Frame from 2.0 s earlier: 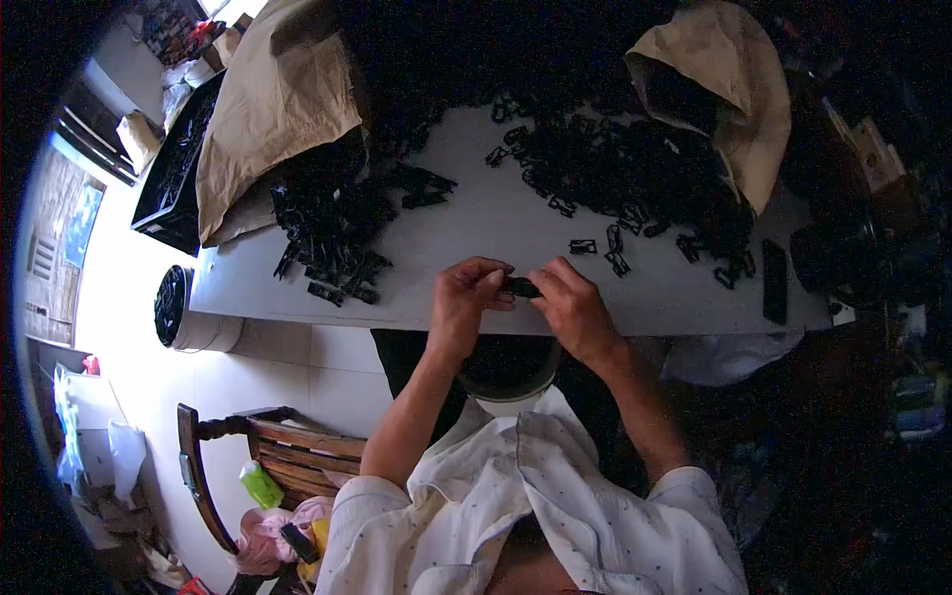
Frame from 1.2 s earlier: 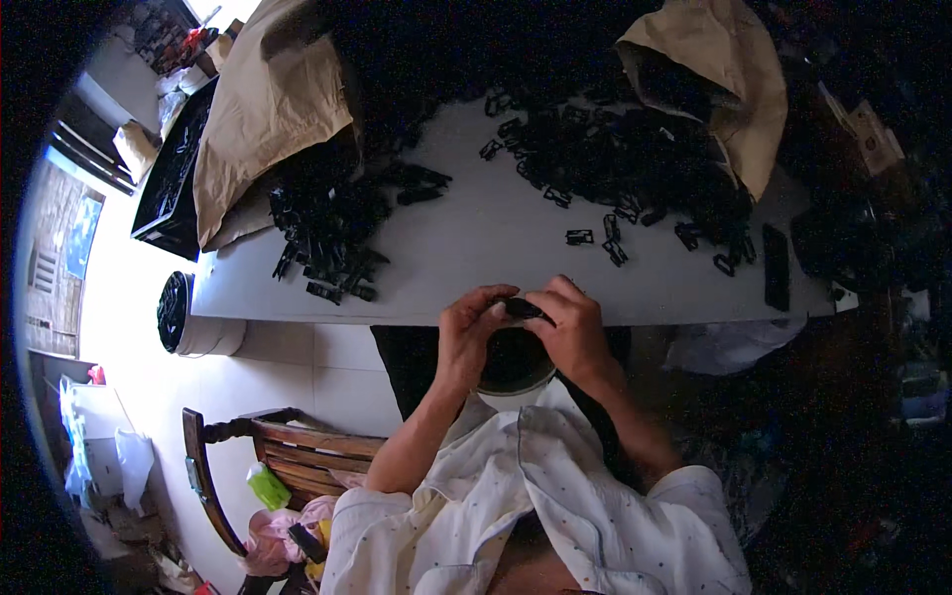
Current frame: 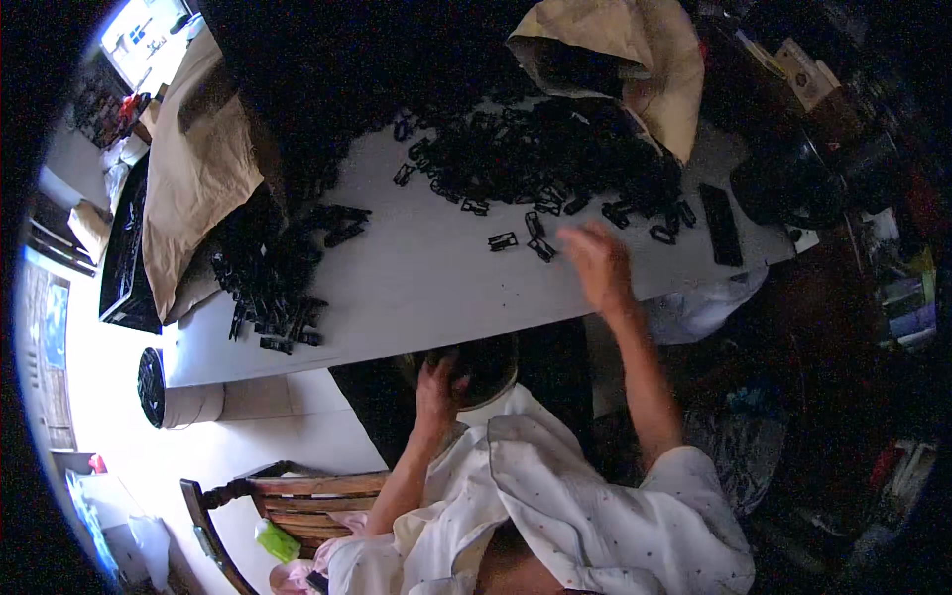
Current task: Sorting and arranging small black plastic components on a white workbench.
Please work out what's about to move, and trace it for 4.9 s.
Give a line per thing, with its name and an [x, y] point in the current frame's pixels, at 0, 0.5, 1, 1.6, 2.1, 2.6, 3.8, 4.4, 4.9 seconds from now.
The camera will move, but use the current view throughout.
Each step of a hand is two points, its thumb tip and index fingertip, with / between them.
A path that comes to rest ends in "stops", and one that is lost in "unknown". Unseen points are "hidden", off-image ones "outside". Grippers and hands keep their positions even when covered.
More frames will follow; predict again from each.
black plastic clip frame: [503, 241] [508, 241] [470, 263] [473, 285] [469, 288] [494, 290] [441, 315] [448, 320] [455, 352]
black plastic clip frame: hidden [584, 234] [583, 240] [490, 286] [481, 287] [505, 290] [451, 314] [457, 319] [464, 351]
black plastic clip lever: [306, 338] [306, 338] [306, 338] [306, 338] [306, 338] hidden [427, 315] [443, 321] [439, 352]
left hand: [465, 381]/[461, 361] [498, 252]/[501, 235] [468, 271]/[470, 258] [469, 281]/[475, 273] [460, 289]/[464, 274] [326, 317]/[311, 304] [417, 309]/[434, 297] [443, 319]/[452, 306] [449, 354]/[448, 340]
right hand: [551, 276]/[547, 259] [581, 240]/[590, 224] [590, 250]/[590, 227] [500, 295]/[490, 271] [490, 297]/[480, 274] [498, 297]/[495, 279] [471, 321]/[456, 298] [476, 324]/[460, 305] [464, 364]/[466, 339]

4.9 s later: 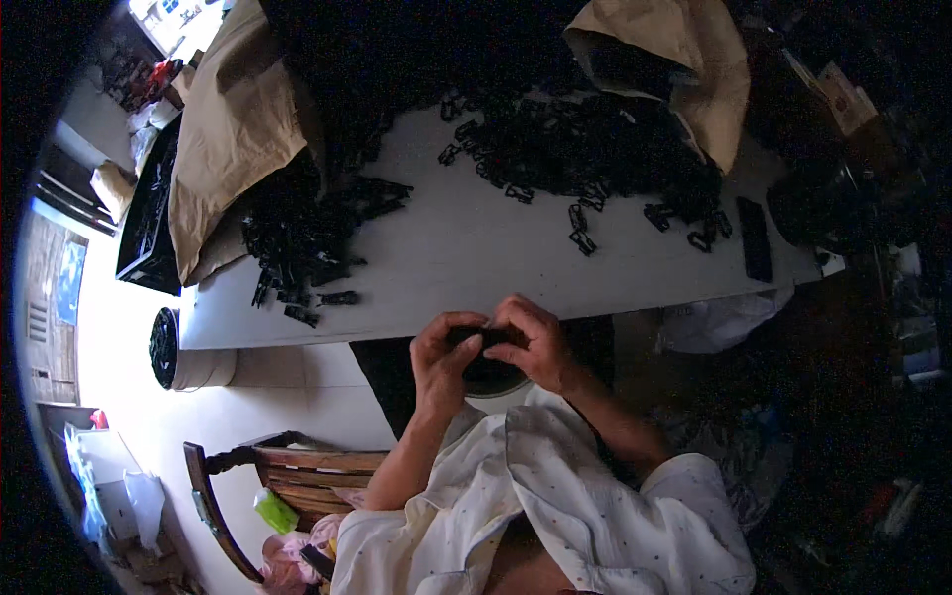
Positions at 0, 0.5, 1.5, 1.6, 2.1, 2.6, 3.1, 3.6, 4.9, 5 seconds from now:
black plastic clip frame: [583, 242] [587, 244] [594, 251] [545, 266] [522, 284] [516, 287] [519, 280] [526, 281] [484, 296] [484, 299]
black plastic clip frame: hidden hidden [524, 282] [526, 279] [515, 283] [513, 286] [513, 279] [525, 279] [483, 297] [485, 300]
black plastic clip lever: [338, 297] [338, 297] [338, 297] [338, 297] [338, 297] [338, 297] [338, 297] [338, 297] [475, 297] [480, 298]
left hand: [479, 339]/[480, 325] [506, 363]/[513, 345] [525, 285]/[524, 269] [520, 277]/[531, 265] [501, 279]/[513, 262] [502, 285]/[488, 250] [502, 290]/[503, 283] [498, 294]/[503, 286] [474, 298]/[478, 277] [485, 300]/[483, 281]
right hand: [492, 351]/[497, 326] [588, 257]/[600, 241] [587, 265]/[598, 244] [546, 286]/[556, 266] [527, 296]/[528, 268] [522, 293]/[519, 272] [521, 291]/[520, 264] [520, 290]/[520, 270] [506, 306]/[497, 285] [505, 309]/[497, 289]

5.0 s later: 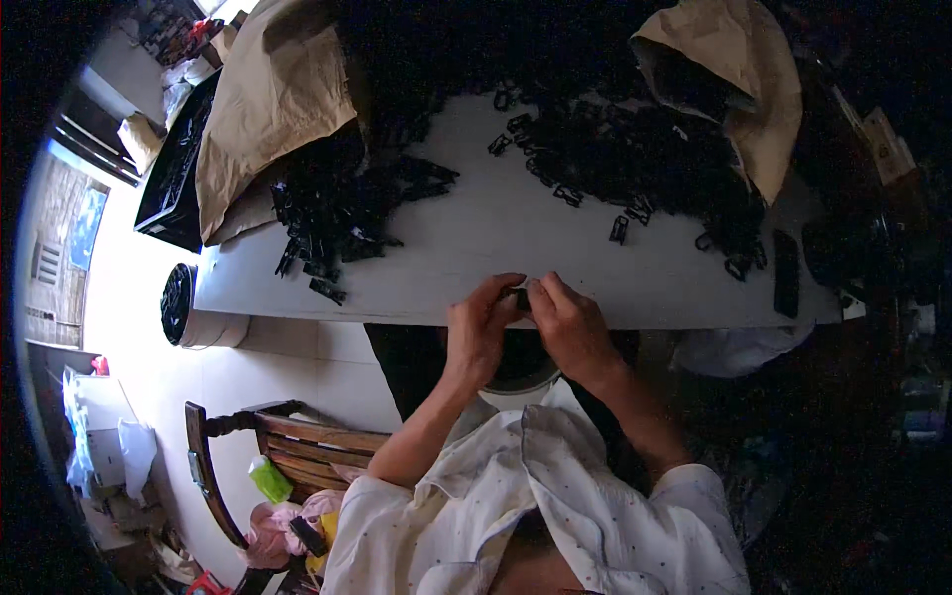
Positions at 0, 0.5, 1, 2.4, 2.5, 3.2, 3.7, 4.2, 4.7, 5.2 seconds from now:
black plastic clip frame: [524, 299] [536, 329] hidden hidden hidden hidden hidden hidden hidden hidden
black plastic clip frame: [521, 299] [530, 326] hidden hidden hidden hidden hidden hidden hidden hidden
black plastic clip lever: [516, 296] [508, 317] hidden hidden hidden hidden hidden hidden hidden hidden
black plastic clip frame: [619, 229] [619, 229] [619, 229] [576, 271] [576, 274] [533, 270] [552, 278] [549, 283] [544, 276] [567, 275]
black plastic clip frame: hidden hidden hidden [632, 263] [627, 266] [547, 274] [561, 278] [556, 285] [551, 279] [573, 278]
left hand: [522, 300]/[521, 279] [523, 327]/[523, 309] [510, 353]/[503, 333] [565, 284]/[567, 267] [567, 287]/[567, 269] [525, 269]/[523, 255] [551, 292]/[549, 270] [547, 288]/[552, 272] [539, 281]/[535, 249] [433, 212]/[437, 197]
right hand: [539, 310]/[535, 289] [530, 342]/[542, 308] [656, 267]/[655, 258] [640, 256]/[631, 238] [629, 256]/[623, 238] [564, 281]/[568, 245] [580, 294]/[570, 256] [577, 297]/[567, 264] [560, 291]/[558, 271] [571, 284]/[570, 265]

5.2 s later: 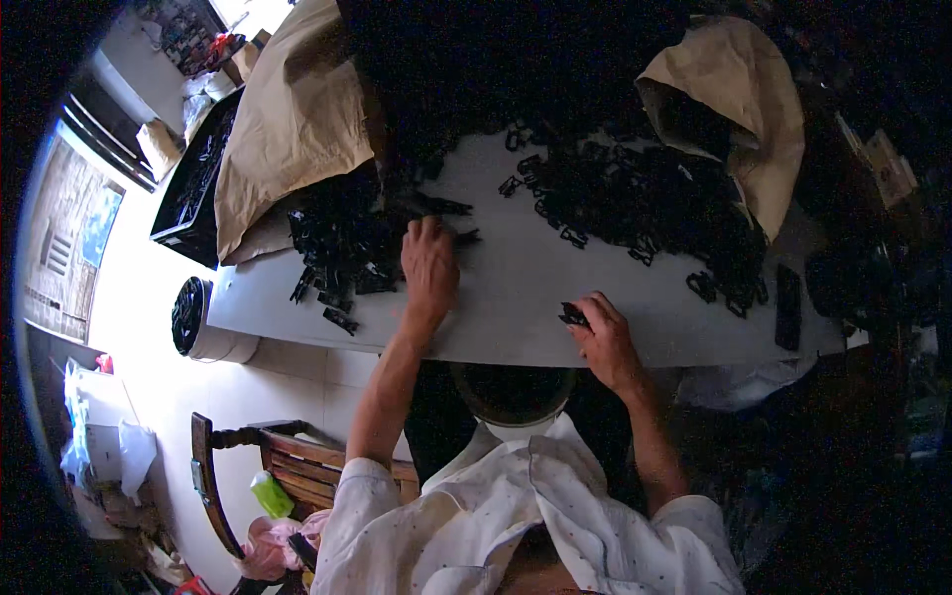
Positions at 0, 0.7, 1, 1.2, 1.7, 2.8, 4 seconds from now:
black plastic clip frame: [571, 314] [545, 299] [546, 307] [546, 311] [552, 333] hidden hidden
black plastic clip frame: [577, 317] [551, 301] [551, 308] [551, 312] [557, 335] hidden hidden
black plastic clip lever: hidden [526, 295] [534, 305] [539, 310] [528, 327] hidden hidden
black plastic clip frame: hidden hidden hidden hidden hidden [572, 238] [561, 298]
black plastic clip frame: hidden hidden hidden hidden hidden [677, 271] [642, 302]
left hand: [444, 249]/[449, 235] [515, 280]/[535, 288] [529, 296]/[537, 286] [539, 309]/[539, 289] [539, 336]/[541, 317] [559, 269]/[568, 256] [552, 299]/[554, 284]
right hand: [576, 322]/[575, 304] [561, 312]/[555, 285] [563, 322]/[556, 294] [565, 322]/[559, 297] [545, 342]/[556, 315] [666, 268]/[674, 261] [635, 309]/[647, 299]

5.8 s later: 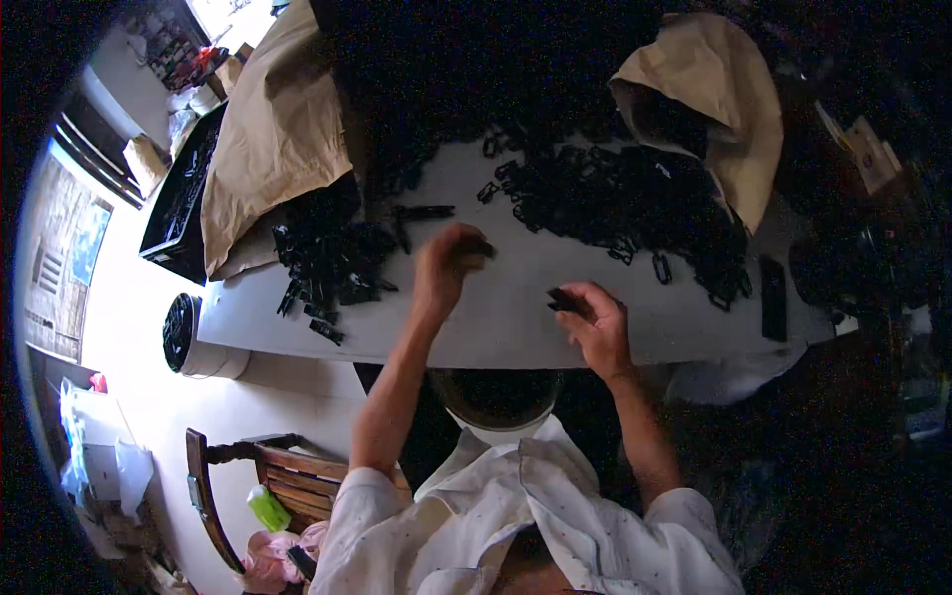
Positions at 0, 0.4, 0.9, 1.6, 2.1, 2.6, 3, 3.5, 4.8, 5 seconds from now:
black plastic clip frame: [562, 299] [532, 306] [511, 327] hidden hidden hidden hidden hidden hidden hidden
black plastic clip frame: [568, 303] [538, 307] [516, 328] hidden hidden hidden hidden hidden hidden hidden
black plastic clip lever: [478, 247] [519, 303] [504, 330] hidden hidden hidden hidden hidden hidden hidden
black plastic clip lever: [433, 211] [433, 211] [433, 211] [433, 211] [433, 211] [433, 211] [433, 211] [433, 211] [460, 191] [510, 256]
black plastic clip frame: [662, 268] [662, 268] [662, 268] [662, 266] [656, 273] [612, 272] [577, 303] [545, 320] [563, 307] [555, 289]
black plastic clip frame: hidden hidden hidden hidden [491, 192] [495, 237] [536, 303] [536, 314] [561, 304] [551, 286]
left hand: [467, 253]/[474, 235] [516, 307]/[524, 290] [520, 336]/[522, 308] [503, 393]/[508, 382] [490, 218]/[489, 210] [491, 225]/[494, 225] [523, 296]/[534, 290] [526, 311]/[532, 294] [448, 205]/[458, 190] [493, 260]/[503, 253]
right hand: [556, 311]/[559, 294] [545, 318]/[540, 293] [533, 344]/[528, 317] [653, 278]/[665, 262] [661, 271]/[655, 260] [608, 279]/[587, 267] [561, 312]/[574, 285] [539, 331]/[543, 303] [558, 315]/[554, 303] [551, 299]/[550, 279]

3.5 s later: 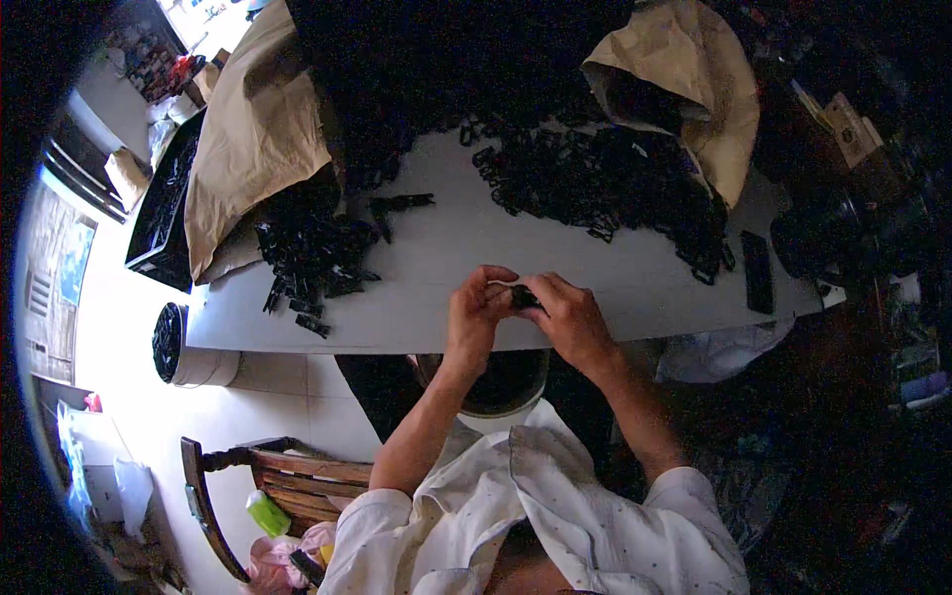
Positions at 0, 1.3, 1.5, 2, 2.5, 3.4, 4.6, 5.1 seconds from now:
black plastic clip lever: [414, 199] [439, 179] [490, 239] [500, 290] [496, 320] hidden hidden hidden
black plastic clip frame: [528, 297] [546, 285] [537, 267] [518, 293] [506, 320] hidden hidden hidden
black plastic clip frame: [519, 296] [544, 285] [533, 267] [512, 291] [501, 317] hidden hidden hidden
black plastic clip frame: hidden hidden hidden hidden hidden hidden [519, 223] [496, 239]
left hand: [509, 292]/[514, 276] [428, 195]/[437, 180] [475, 245]/[484, 237] [491, 283]/[503, 275] [503, 329]/[510, 300] [508, 395]/[515, 382] [514, 241]/[518, 216] [501, 248]/[497, 236]
right hand: [524, 313]/[526, 284] [542, 296]/[537, 284] [534, 280]/[532, 260] [529, 305]/[524, 277] [514, 340]/[515, 321] [565, 219]/[569, 205] [632, 224]/[633, 210] [628, 217]/[630, 219]

